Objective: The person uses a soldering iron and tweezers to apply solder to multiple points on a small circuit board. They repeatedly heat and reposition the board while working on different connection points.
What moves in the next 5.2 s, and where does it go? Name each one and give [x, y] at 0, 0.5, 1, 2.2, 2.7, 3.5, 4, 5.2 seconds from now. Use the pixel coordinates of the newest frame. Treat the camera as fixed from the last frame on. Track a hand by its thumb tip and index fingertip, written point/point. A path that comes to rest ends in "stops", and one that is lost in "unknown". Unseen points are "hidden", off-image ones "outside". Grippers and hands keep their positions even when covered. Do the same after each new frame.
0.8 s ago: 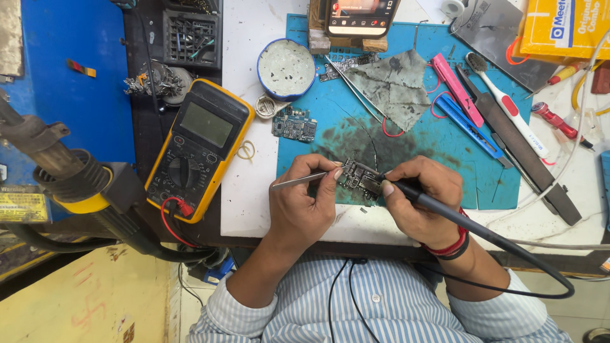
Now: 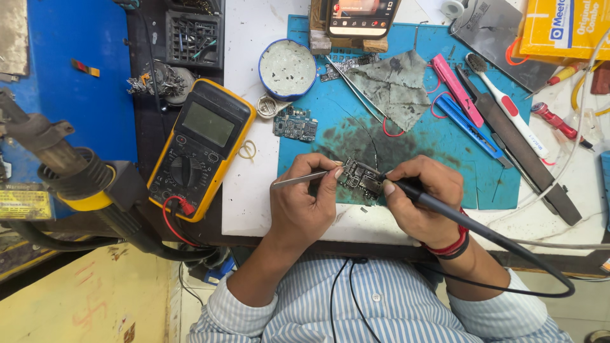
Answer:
small black circuit board: [361, 178] [355, 178] [345, 179] [347, 166] stops
black corded soldering iron: [429, 202] [406, 197] [383, 227] [414, 210] stops
right hand: [389, 182]/[395, 176] [378, 174]/[384, 155] [359, 215]/[363, 187] [383, 190]/[391, 186] [382, 190]/[391, 188] [383, 190]/[390, 188] [381, 192]/[390, 190] [383, 189]/[390, 185]

